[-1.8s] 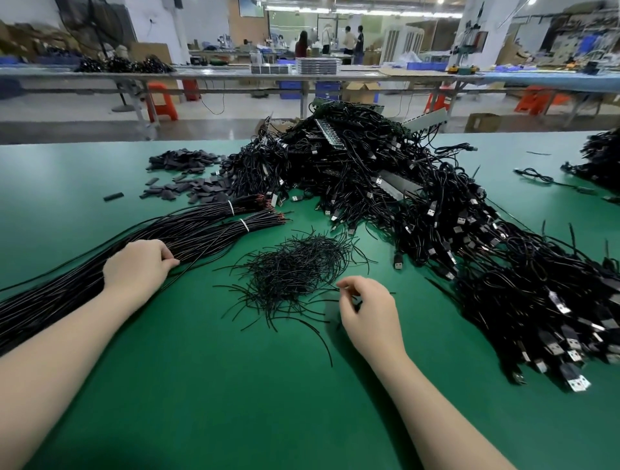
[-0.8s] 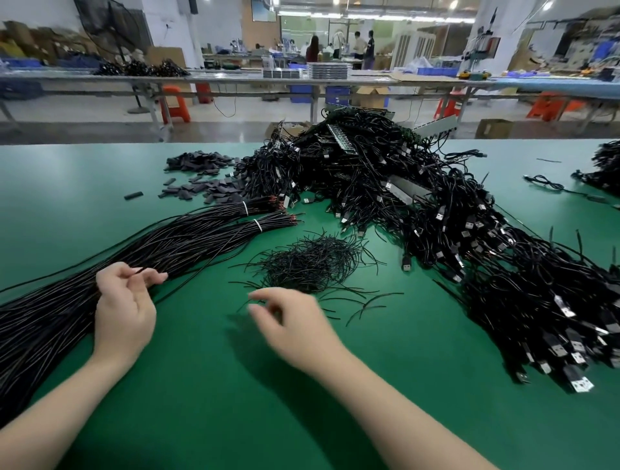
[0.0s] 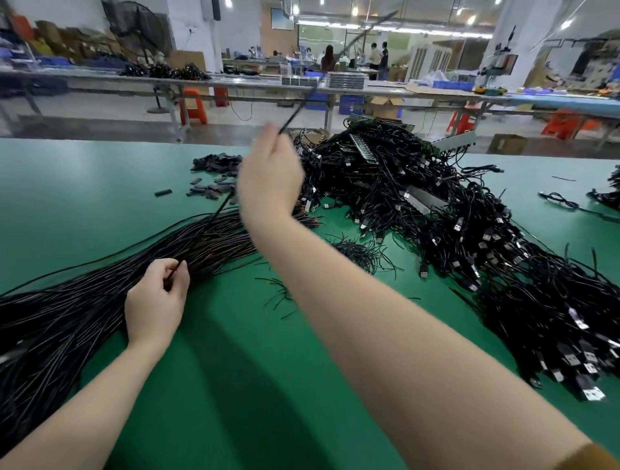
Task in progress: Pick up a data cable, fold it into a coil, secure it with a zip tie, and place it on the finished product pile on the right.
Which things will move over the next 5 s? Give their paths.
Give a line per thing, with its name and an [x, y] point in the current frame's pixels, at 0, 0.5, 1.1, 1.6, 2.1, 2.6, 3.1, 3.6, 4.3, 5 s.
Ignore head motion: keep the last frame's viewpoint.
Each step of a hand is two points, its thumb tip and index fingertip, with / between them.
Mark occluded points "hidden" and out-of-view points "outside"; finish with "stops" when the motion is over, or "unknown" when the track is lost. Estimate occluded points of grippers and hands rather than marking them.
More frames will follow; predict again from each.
black USB cable: [228, 201] [220, 255] [388, 304] [359, 234] [336, 256] [349, 280] [351, 225] [334, 259] [333, 216] [339, 228]
left hand: [181, 263]/[177, 268] [207, 268]/[207, 275] [305, 204]/[315, 200] [341, 193]/[374, 202] [339, 192]/[384, 209] [378, 264]/[398, 306] [336, 206]/[382, 218] [361, 235]/[361, 285] [354, 206]/[346, 240] [335, 191]/[372, 199]

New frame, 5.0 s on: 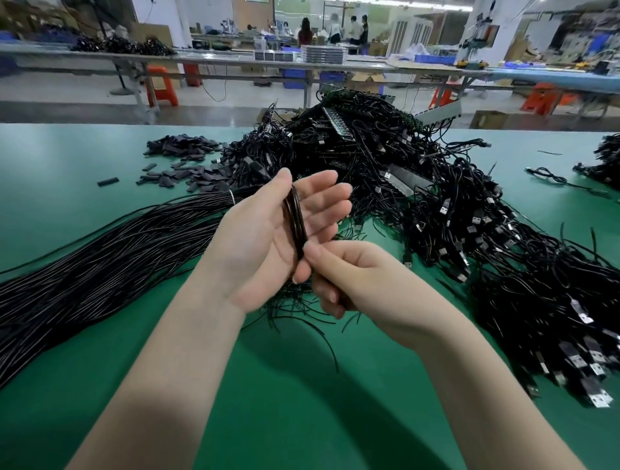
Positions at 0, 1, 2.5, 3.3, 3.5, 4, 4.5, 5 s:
black USB cable: [295, 221] [333, 234] [297, 270] [301, 281] [303, 287] [320, 289] [373, 320] [309, 263]
black twist tie: hidden hidden [344, 288] [310, 279] [309, 283] [316, 281] [360, 304] [310, 275]
left hand: [289, 172]/[337, 181] [286, 201]/[276, 225] [293, 271]/[291, 263] [307, 278]/[306, 276] [311, 281]/[311, 279] [310, 304]/[312, 295] [356, 314]/[339, 319] [298, 269]/[312, 286]
right hand: [301, 246]/[298, 286] [336, 249]/[321, 267] [348, 281]/[354, 284] [317, 275]/[307, 274] [316, 277]/[305, 278] [319, 275]/[311, 273] [351, 292]/[368, 302] [313, 268]/[314, 284]

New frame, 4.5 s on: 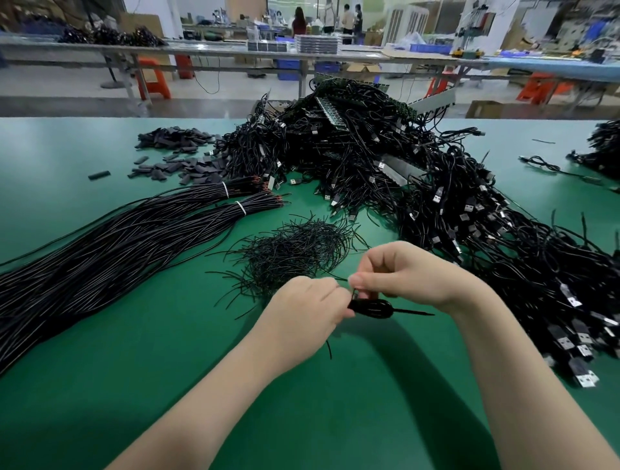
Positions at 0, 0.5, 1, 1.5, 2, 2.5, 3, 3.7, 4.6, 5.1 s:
black USB cable: [366, 307] [302, 252] [304, 249] [303, 250] [301, 255] [289, 248] [291, 257] [295, 257] [286, 275] [287, 274]
black twist tie: [353, 292] [303, 264] [308, 264] [304, 265] [312, 257] [298, 251] [299, 257] [303, 259] [296, 267] [298, 257]
left hand: [349, 301]/[332, 307] [291, 258]/[305, 275] [297, 255]/[323, 272] [295, 257]/[304, 252] [312, 247]/[318, 256] [294, 246]/[303, 248] [295, 250]/[303, 250] [299, 247]/[291, 264] [307, 253]/[297, 273] [297, 245]/[305, 260]
right hand: [344, 280]/[360, 289] [306, 257]/[307, 272] [310, 256]/[301, 260] [305, 262]/[306, 263] [312, 258]/[309, 264] [300, 252]/[298, 257] [297, 262]/[297, 256] [303, 262]/[304, 264] [322, 264]/[304, 265] [308, 259]/[300, 257]

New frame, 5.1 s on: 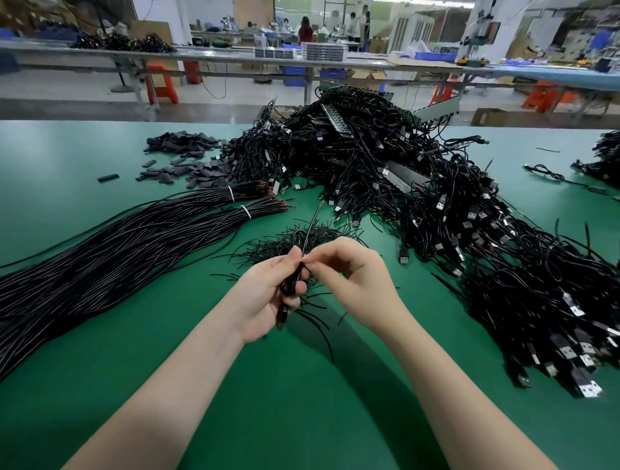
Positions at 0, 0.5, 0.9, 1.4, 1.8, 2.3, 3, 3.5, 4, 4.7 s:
black USB cable: [292, 278] [294, 266] [301, 265] [302, 266] [294, 280] [304, 268] [302, 268] [295, 259] [305, 264] [297, 264]
left hand: [302, 250]/[309, 264] [296, 252]/[308, 259] [312, 253]/[317, 251] [310, 255]/[308, 252] [314, 256]/[310, 276] [307, 255]/[309, 262] [310, 250]/[310, 256] [300, 244]/[300, 249] [312, 262]/[310, 256] [304, 246]/[300, 245]
right hand: [312, 264]/[305, 261] [313, 253]/[313, 249] [310, 260]/[310, 265] [306, 264]/[307, 265] [325, 251]/[313, 255] [306, 263]/[304, 270] [308, 254]/[310, 265] [322, 240]/[315, 255] [308, 262]/[309, 269] [312, 247]/[309, 272]

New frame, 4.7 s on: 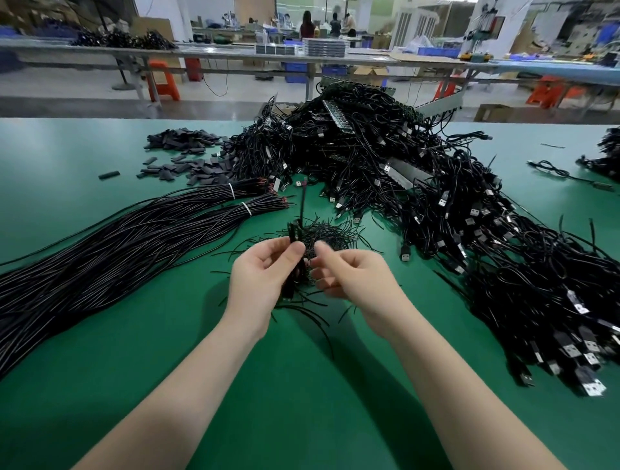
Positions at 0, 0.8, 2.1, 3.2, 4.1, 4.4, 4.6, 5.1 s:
black USB cable: [296, 262] [293, 268] [303, 281] [413, 223] hidden hidden hidden hidden
left hand: [304, 243]/[300, 242] [299, 242]/[300, 244] [302, 251]/[322, 270] [281, 251]/[299, 256] [245, 204]/[244, 197] [191, 235]/[184, 227] [185, 228]/[178, 232] [124, 213]/[132, 213]
right hand: [312, 244]/[309, 270] [303, 253]/[301, 262] [306, 269]/[308, 263] [403, 203]/[404, 185] [349, 267]/[352, 255] [359, 276]/[357, 264] stops

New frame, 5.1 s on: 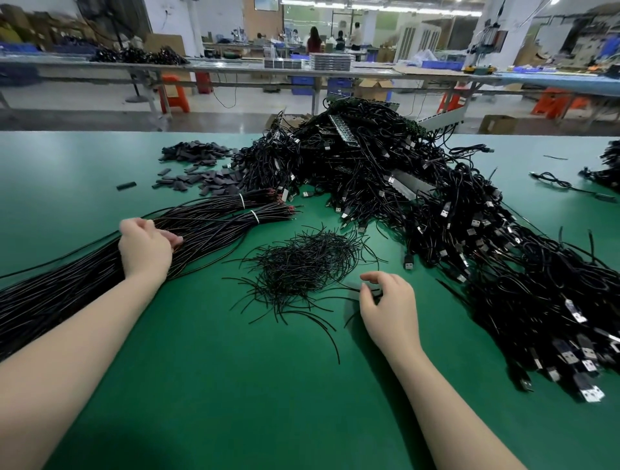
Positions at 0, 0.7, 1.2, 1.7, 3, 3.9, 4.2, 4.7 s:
black USB cable: [155, 228] [198, 270] hidden hidden [325, 270] [337, 266] [337, 196] [298, 227]
left hand: [144, 222]/[150, 222] [179, 275]/[178, 276] unknown
right hand: [363, 283]/[359, 275] [253, 308]/[245, 243] unknown

